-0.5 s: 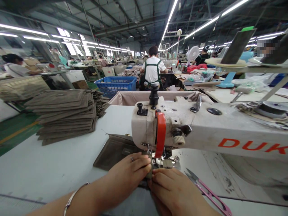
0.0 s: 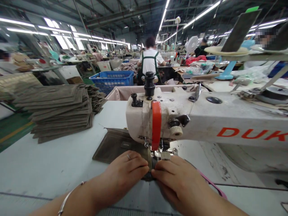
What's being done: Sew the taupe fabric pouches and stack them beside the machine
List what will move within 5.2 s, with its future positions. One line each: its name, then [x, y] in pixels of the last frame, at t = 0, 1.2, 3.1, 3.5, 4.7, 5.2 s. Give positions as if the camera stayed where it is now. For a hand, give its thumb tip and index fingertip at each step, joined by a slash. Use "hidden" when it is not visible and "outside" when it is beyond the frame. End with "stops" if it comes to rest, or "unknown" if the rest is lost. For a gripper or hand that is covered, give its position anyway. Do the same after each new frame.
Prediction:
taupe fabric pouch: [122, 149] [124, 133] [126, 185] [126, 188] hidden [129, 161]
left hand: [143, 173]/[150, 173] [144, 147]/[149, 151] [99, 185]/[105, 177] outside unknown
right hand: [161, 178]/[152, 179] [157, 170]/[149, 163] [145, 201]/[148, 196] outside unknown

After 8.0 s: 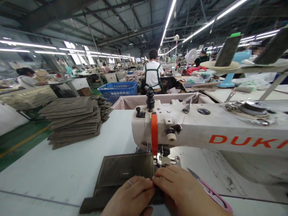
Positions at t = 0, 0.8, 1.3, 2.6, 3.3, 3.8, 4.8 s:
taupe fabric pouch: [125, 179] [127, 164] [128, 162] [129, 152] [128, 152] [128, 152] [129, 148]
left hand: [152, 203]/[156, 194] [147, 177]/[154, 173] [146, 168]/[150, 170] [149, 169]/[155, 169] [150, 168]/[153, 168] [150, 165]/[153, 168] [148, 161]/[152, 161]
right hand: [162, 190]/[151, 186] [168, 179]/[155, 174] [166, 175]/[160, 176] [162, 177]/[154, 174] [164, 169]/[163, 171] [161, 172]/[157, 173] [161, 165]/[156, 165]

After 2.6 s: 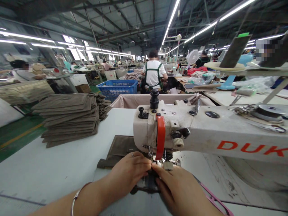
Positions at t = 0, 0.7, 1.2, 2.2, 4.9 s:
left hand: [149, 172]/[155, 172] [149, 171]/[153, 171] [149, 167]/[152, 170] [148, 162]/[152, 163] [78, 108]/[76, 104]
right hand: [162, 181]/[153, 176] [164, 172]/[163, 174] [161, 175]/[156, 176] [161, 167]/[156, 168] unknown

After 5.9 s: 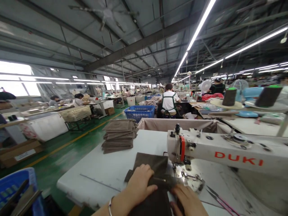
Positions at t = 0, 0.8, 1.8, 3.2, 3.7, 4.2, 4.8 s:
taupe fabric pouch: [151, 183] outside outside [160, 167] stops
left hand: [156, 188]/[155, 179] [167, 215]/[166, 210] [161, 203]/[159, 203] [169, 178]/[178, 176] [170, 179]/[178, 176] [174, 202]/[178, 187] [170, 187]/[180, 185]
right hand: [176, 201]/[170, 192] outside outside [177, 196]/[172, 187] [178, 197]/[173, 187] [203, 193]/[186, 183] [183, 204]/[177, 201]

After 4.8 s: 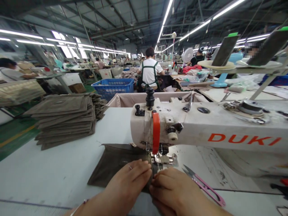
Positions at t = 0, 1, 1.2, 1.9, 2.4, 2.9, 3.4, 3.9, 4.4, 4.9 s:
taupe fabric pouch: [121, 166] [125, 153] [124, 152] [125, 152] [125, 152] [125, 149] [126, 142] [125, 141] [118, 177] [129, 192]
left hand: [140, 180]/[153, 174] [146, 176]/[153, 174] [146, 173]/[151, 174] [147, 173]/[151, 178] [146, 171]/[150, 176] [148, 168]/[150, 174] [146, 157]/[149, 161] [145, 153]/[151, 153] [136, 164]/[148, 160] [138, 166]/[148, 170]
right hand: [154, 197]/[148, 195] [159, 183]/[150, 185] [160, 182]/[150, 182] [161, 185]/[150, 183] [163, 183]/[151, 181] [161, 181]/[149, 174] [158, 174]/[151, 163] [157, 175]/[150, 164] [158, 175]/[151, 170] [153, 184]/[146, 177]

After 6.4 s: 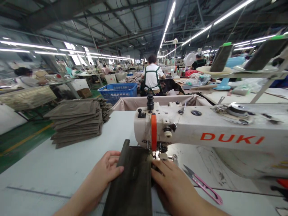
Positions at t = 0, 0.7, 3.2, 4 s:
taupe fabric pouch: [130, 183] [137, 186] [137, 154] [137, 141]
left hand: [128, 167]/[124, 160] outside/[156, 215] [147, 180]/[153, 185] [146, 156]/[151, 158]
right hand: [160, 183]/[145, 171] outside unknown

